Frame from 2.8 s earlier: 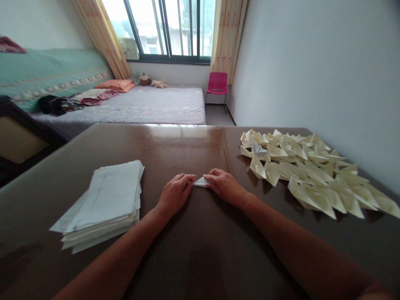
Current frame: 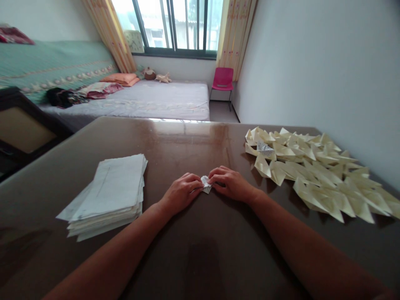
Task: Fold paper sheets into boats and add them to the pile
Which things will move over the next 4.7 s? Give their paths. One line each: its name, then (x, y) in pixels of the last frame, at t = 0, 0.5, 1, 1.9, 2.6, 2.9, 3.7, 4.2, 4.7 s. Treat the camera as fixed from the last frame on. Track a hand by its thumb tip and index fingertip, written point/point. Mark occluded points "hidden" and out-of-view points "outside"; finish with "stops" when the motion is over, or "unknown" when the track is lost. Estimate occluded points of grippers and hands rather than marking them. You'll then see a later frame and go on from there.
white paper boat: (206, 184) (205, 185) (204, 185) (206, 184) (205, 187) (204, 183) (203, 170) (205, 170) (208, 175)
left hand: (202, 189)/(207, 190) (201, 190)/(205, 191) (201, 199)/(207, 190) (204, 189)/(202, 175) (204, 178)/(204, 180) (202, 175)/(201, 178) (201, 177)/(196, 166) (198, 174)/(196, 176) (204, 179)/(201, 180)
right hand: (214, 186)/(209, 186) (210, 186)/(208, 183) (209, 188)/(204, 181) (208, 187)/(210, 181) (205, 179)/(206, 182) (208, 175)/(207, 178) (217, 166)/(215, 169) (218, 165)/(216, 168) (207, 181)/(208, 177)

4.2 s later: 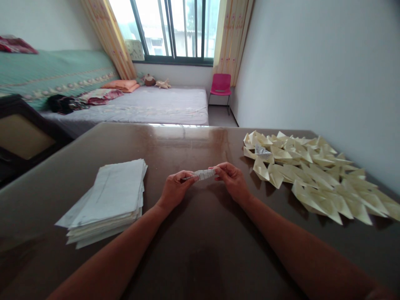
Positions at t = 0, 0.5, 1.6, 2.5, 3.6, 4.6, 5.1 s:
white paper boat: (204, 174) (207, 179) (203, 175) (207, 184) (216, 190) (286, 167) (289, 180)
left hand: (198, 178)/(195, 180) (204, 184)/(201, 184) (192, 179)/(191, 178) (197, 184)/(200, 185) (208, 192)/(209, 193) (206, 190)/(208, 183) (197, 198)/(203, 196)
right hand: (217, 169)/(215, 172) (207, 185)/(207, 181) (217, 175)/(212, 172) (209, 189)/(207, 183) (217, 191)/(217, 193) (288, 168)/(293, 169) (245, 204)/(246, 205)

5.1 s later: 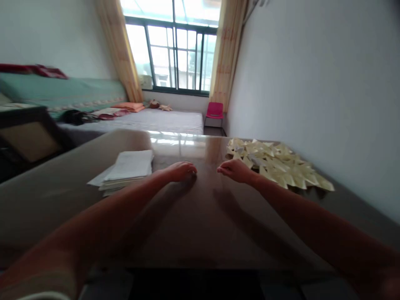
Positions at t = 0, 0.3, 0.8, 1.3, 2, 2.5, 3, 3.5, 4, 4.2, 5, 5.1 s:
white printed paper sheet: (131, 163) (131, 163) (131, 163) (131, 163) (126, 172) (124, 172) (122, 173) (123, 173) (121, 175) (121, 175) (124, 177) (126, 176)
left hand: (189, 171)/(193, 171) (142, 170)/(141, 163) (129, 181)/(132, 174) (123, 180)/(127, 178) (105, 179)/(111, 175) (105, 177)/(110, 175) (106, 175)/(112, 174) (104, 175)/(110, 174) (103, 176)/(110, 174) (102, 178)/(109, 174) (104, 176)/(110, 178) (104, 175)/(110, 178)
right hand: (219, 168)/(221, 173) (204, 182)/(204, 185) (206, 186)/(204, 188) (204, 185)/(204, 188) (124, 184)/(130, 176) (132, 180)/(130, 174) (119, 184)/(123, 176) (124, 177)/(126, 174) (122, 180)/(123, 177) (124, 179)/(125, 177) (124, 174)/(129, 175) (120, 172)/(130, 176)

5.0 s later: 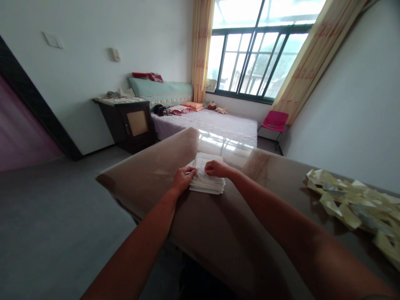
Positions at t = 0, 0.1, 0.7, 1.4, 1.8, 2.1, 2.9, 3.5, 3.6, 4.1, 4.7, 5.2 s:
white printed paper sheet: (204, 173) (205, 173) (241, 168) (268, 190) (265, 187) (267, 192) stops
left hand: (198, 170)/(198, 171) (198, 169)/(197, 171) (194, 164)/(195, 163) (259, 197)/(260, 198) (255, 184)/(253, 177) (259, 184)/(261, 178) (260, 187)/(259, 187) (261, 186)/(258, 184) (262, 186)/(261, 183) (270, 213)/(276, 199) (267, 208)/(273, 198) (260, 195)/(261, 193)
right hand: (207, 172)/(208, 173) (206, 170)/(210, 175) (247, 174)/(244, 174) (277, 200)/(272, 196) (278, 191)/(274, 193) (278, 192)/(276, 189) (277, 190)/(275, 193) (277, 190)/(277, 192) (277, 190)/(277, 192) (278, 190)/(278, 193) (278, 202)/(278, 201) (282, 204)/(280, 202)

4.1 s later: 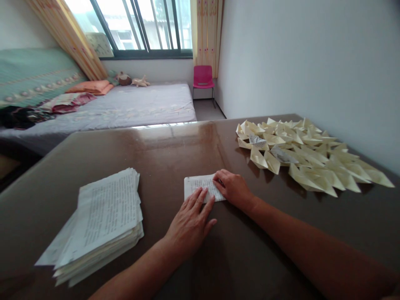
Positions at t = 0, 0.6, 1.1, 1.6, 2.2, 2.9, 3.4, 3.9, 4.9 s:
left hand: (213, 220)/(214, 197) (208, 217)/(212, 196) (196, 206)/(198, 198) (191, 199)/(197, 194) (196, 202)/(201, 197) (193, 204)/(198, 198) (191, 205)/(197, 199) (208, 219)/(207, 194) (204, 216)/(206, 195)
right hand: (214, 181)/(216, 183) (217, 200)/(216, 199) (221, 203)/(219, 199) (218, 195)/(215, 193) (222, 199)/(213, 200) (212, 181)/(214, 184) (210, 181)/(220, 184) (210, 181)/(220, 184) (213, 179)/(211, 171)

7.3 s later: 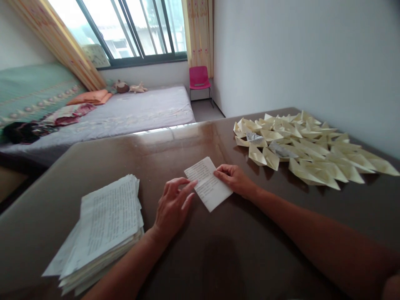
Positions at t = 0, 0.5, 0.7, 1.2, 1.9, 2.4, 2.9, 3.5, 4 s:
white printed paper sheet: (208, 182) (201, 184) (201, 185) (200, 183) (200, 182) (199, 181) (204, 182) (200, 183) (203, 189)
left hand: (193, 194)/(195, 182) (199, 200)/(203, 195) (196, 203)/(201, 196) (192, 202)/(199, 197) (194, 205)/(202, 196) (197, 206)/(205, 197) (196, 206)/(205, 196) (187, 196)/(191, 178) (203, 216)/(205, 197)
right hand: (214, 173)/(216, 180) (210, 209)/(208, 198) (212, 202)/(213, 201) (209, 188)/(217, 190) (208, 188)/(217, 189) (210, 190)/(207, 186) (223, 203)/(218, 202) (215, 193)/(209, 190) (214, 185)/(208, 185)

